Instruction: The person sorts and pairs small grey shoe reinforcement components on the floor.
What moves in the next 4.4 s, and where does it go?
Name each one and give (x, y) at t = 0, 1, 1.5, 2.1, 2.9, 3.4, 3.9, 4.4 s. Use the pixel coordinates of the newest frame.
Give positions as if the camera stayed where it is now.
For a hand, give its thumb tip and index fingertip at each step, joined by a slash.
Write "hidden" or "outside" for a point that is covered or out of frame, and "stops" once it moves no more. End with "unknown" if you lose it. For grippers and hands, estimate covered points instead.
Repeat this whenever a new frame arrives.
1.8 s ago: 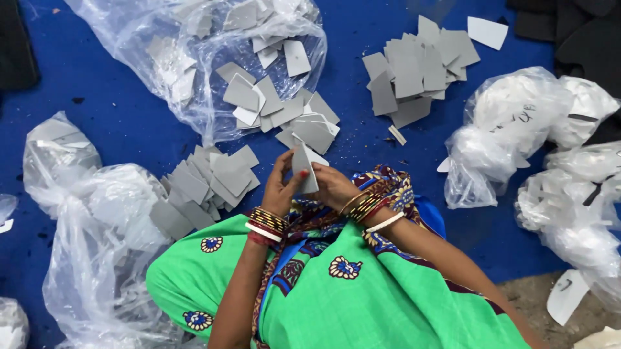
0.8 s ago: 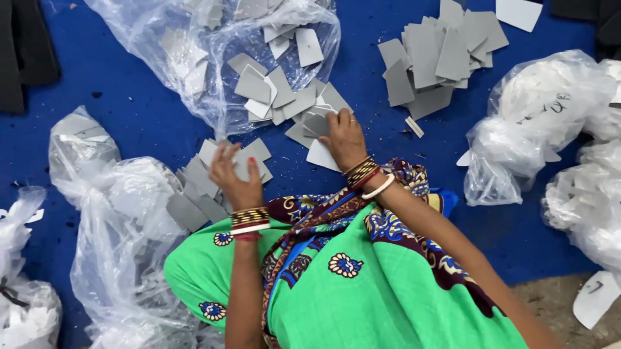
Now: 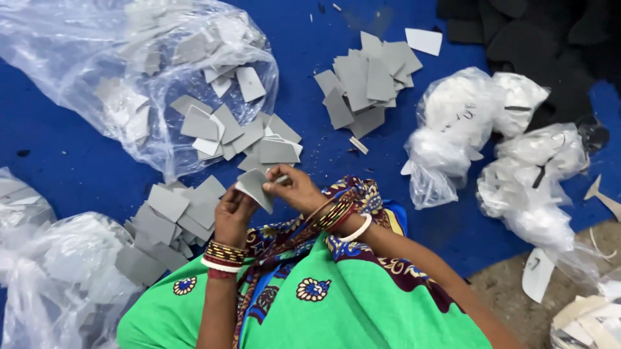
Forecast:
grey reinforcement piece: (255, 188) (203, 182) (203, 182) hidden hidden hidden hidden hidden
grey reinforcement piece: (278, 151) (296, 158) (289, 181) (203, 185) stops
grey reinforcement piece: hidden hidden hidden hidden (296, 176) (283, 180) (174, 205) (183, 198)
left hand: (249, 195)/(248, 181) (284, 183)/(280, 160) (286, 191)/(279, 177) (190, 197)/(157, 196) (287, 186)/(274, 157) (275, 189)/(266, 177) (182, 201)/(158, 196) (259, 186)/(258, 175)
right hand: (267, 186)/(269, 182) (306, 166)/(308, 156) (291, 179)/(286, 165) (376, 85)/(397, 57) (301, 180)/(291, 160) (284, 188)/(282, 173) (355, 89)/(366, 70) (302, 150)/(305, 140)

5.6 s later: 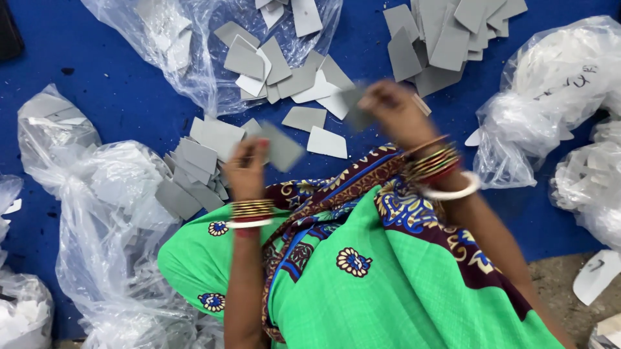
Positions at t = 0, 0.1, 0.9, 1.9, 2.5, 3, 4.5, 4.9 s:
grey reinforcement piece: (304, 118) (304, 118) (327, 139) hidden hidden hidden hidden hidden
grey reinforcement piece: (279, 147) (207, 152) (227, 138) (227, 138) (227, 138) (227, 138) hidden hidden
white-faced reinforcement piece: (335, 104) (335, 104) (335, 104) (335, 104) (373, 95) (321, 98) hidden hidden
white-faced reinforcement piece: (312, 89) (312, 89) (312, 89) (310, 95) (292, 111) (311, 102) (227, 141) (227, 141)
grey reinforcement piece: hidden hidden hidden (335, 82) (335, 82) (335, 82) (333, 103) (292, 136)
left hand: (261, 143)/(260, 140) (198, 149)/(189, 149) (318, 146)/(312, 139) (311, 113)/(305, 91) (277, 115)/(288, 106) (307, 125)/(307, 117) (294, 143)/(293, 132) (286, 145)/(284, 138)
right hand: (362, 104)/(366, 102) (432, 49)/(444, 35) (342, 102)/(346, 93) (346, 104)/(349, 86) (378, 111)/(374, 114) (324, 136)/(312, 114) (330, 109)/(338, 96) (309, 129)/(308, 127)

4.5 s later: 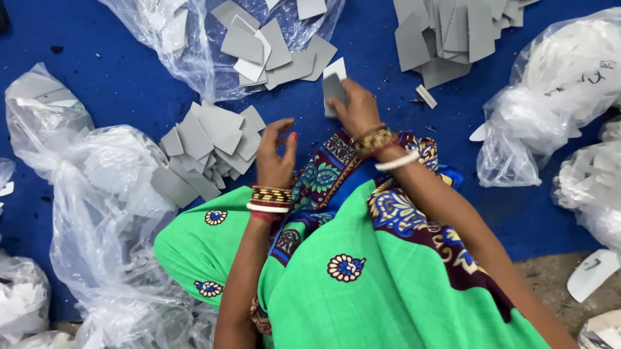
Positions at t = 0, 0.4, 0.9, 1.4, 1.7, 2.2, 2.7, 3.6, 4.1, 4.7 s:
grey reinforcement piece: (334, 93) (289, 127) (210, 140) hidden hidden hidden hidden hidden hidden hidden
white-faced reinforcement piece: (336, 71) (336, 71) (329, 85) hidden hidden hidden hidden hidden hidden hidden
grey reinforcement piece: (319, 56) (319, 56) (319, 56) (319, 56) (327, 74) (333, 92) (315, 92) hidden hidden hidden
grey reinforcement piece: (294, 68) (294, 68) (294, 68) (294, 68) (311, 69) (311, 109) (303, 108) hidden hidden hidden
grey reinforcement piece: (276, 44) (276, 44) (276, 44) (276, 44) (276, 44) (276, 44) (276, 44) (268, 41) (270, 122) (297, 107)
left hand: (291, 136)/(291, 123) (282, 135)/(280, 127) (202, 152)/(185, 140) (244, 139)/(238, 126) (276, 141)/(277, 129) (301, 122)/(296, 112) (285, 118)/(303, 110) (255, 138)/(251, 126) (292, 130)/(287, 106) (253, 135)/(256, 115)
right hand: (330, 99)/(339, 84) (308, 120)/(307, 118) (333, 92)/(342, 68) (342, 57)/(343, 35) (332, 76)/(334, 52) (341, 107)/(342, 98) (318, 118)/(320, 110) (273, 65)/(286, 38) (300, 141)/(293, 126) (323, 124)/(324, 107)

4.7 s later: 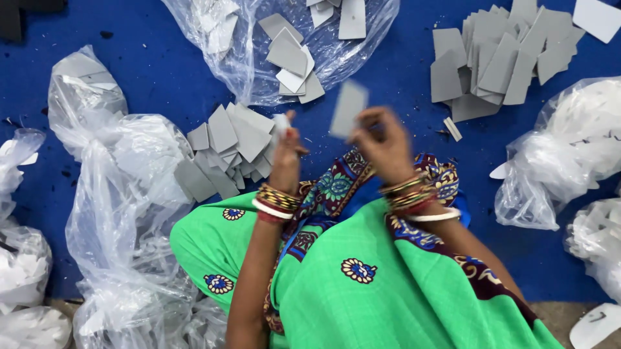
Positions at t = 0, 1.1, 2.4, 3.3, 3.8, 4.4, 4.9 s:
grey reinforcement piece: (287, 54) (327, 112) (222, 118) (224, 101) (224, 101) (224, 101) hidden
white-faced reinforcement piece: (292, 78) (292, 78) (292, 78) (259, 117) (247, 129) (247, 129) hidden
grey reinforcement piece: hidden hidden (329, 123) (331, 121) (318, 120) (325, 134) (498, 39)
left hand: (286, 131)/(290, 113) (310, 124)/(305, 101) (212, 137)/(206, 133) (257, 131)/(246, 118) (305, 129)/(295, 108) (312, 135)/(312, 129) (200, 140)/(174, 127)
right hand: (356, 134)/(361, 117) (341, 110)/(325, 99) (473, 63)/(500, 39) (322, 110)/(335, 93) (321, 128)/(329, 118) (328, 139)/(328, 128) (473, 50)/(513, 21)

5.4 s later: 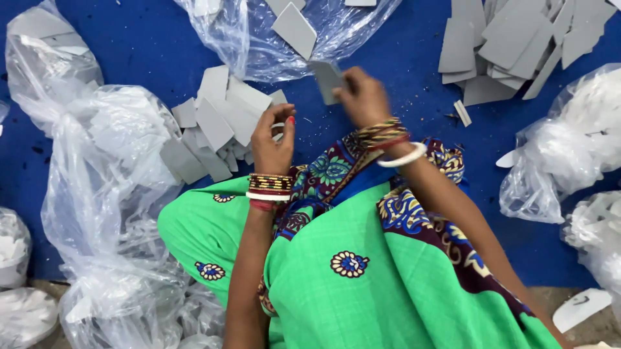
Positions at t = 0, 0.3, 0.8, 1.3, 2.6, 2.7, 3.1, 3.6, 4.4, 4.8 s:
grey reinforcement piece: (329, 81) (529, 34) (545, 24) (545, 24) hidden hidden hidden hidden hidden hidden
grey reinforcement piece: (294, 31) (300, 36) (313, 80) (333, 108) hidden hidden hidden hidden hidden hidden
bunch of grey reinforcement pieces: hidden hidden hidden hidden outside outside (330, 26) (345, 62) (365, 69) (365, 69)
grey and white reinforcement piece: hidden hidden hidden hidden hidden hidden hidden (333, 68) (354, 142) (361, 134)
grey and white reinforcement piece: hidden hidden hidden hidden hidden hidden hidden hidden (341, 151) (328, 144)
left hand: (289, 119)/(288, 106) (287, 65)/(296, 42) (297, 78)/(300, 63) (327, 103)/(329, 80) outside outside (301, 37)/(314, 11) (321, 139)/(325, 119) (346, 159)/(348, 117) (315, 136)/(314, 122)
right hand: (339, 89)/(346, 78) (503, 63)/(552, 33) (370, 97)/(365, 82) (339, 105)/(331, 91) outside outside (356, 44)/(340, 14) (337, 96)/(335, 75) (369, 143)/(361, 136) (387, 138)/(385, 124)

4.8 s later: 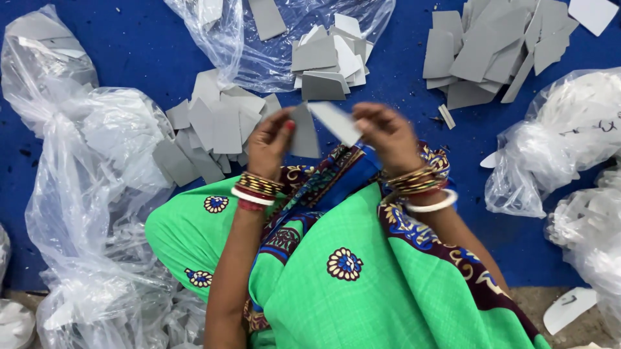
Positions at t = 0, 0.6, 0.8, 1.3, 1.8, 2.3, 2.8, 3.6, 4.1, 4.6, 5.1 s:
grey and white reinforcement piece: (336, 122) (503, 36) (503, 36) (503, 36) hidden hidden hidden hidden hidden hidden hidden
grey and white reinforcement piece: (303, 131) (245, 122) (223, 118) (223, 118) hidden hidden hidden hidden hidden hidden hidden
grey reinforcement piece: (323, 87) (323, 89) (323, 95) (319, 129) (471, 48) hidden hidden hidden hidden hidden hidden
grey reinforcement piece: (314, 54) (314, 54) (314, 54) (314, 54) (314, 54) (325, 52) (372, 99) (507, 44) hidden hidden hidden
grey reinforcement piece: hidden hidden hidden hidden hidden hidden hidden (282, 91) (184, 123) stops
grey reinforcement piece: hidden hidden hidden hidden hidden hidden hidden (332, 67) (320, 72) (326, 117) (325, 130)
left hand: (290, 125)/(290, 111) (269, 126)/(268, 107) (300, 127)/(304, 105) (323, 140)/(310, 106) (218, 121)/(205, 107) (262, 125)/(246, 101) (315, 113)/(316, 101) (270, 98)/(262, 90) (194, 124)/(173, 116) (312, 129)/(310, 108) (316, 134)/(314, 125)
right hand: (359, 124)/(358, 110) (334, 97)/(347, 82) (334, 112)/(344, 105) (330, 135)/(323, 106) (487, 58)/(498, 47) (326, 65)/(324, 34) (376, 107)/(378, 96) (476, 69)/(492, 47) (330, 91)/(339, 74) (323, 107)/(322, 90) (330, 133)/(325, 119)

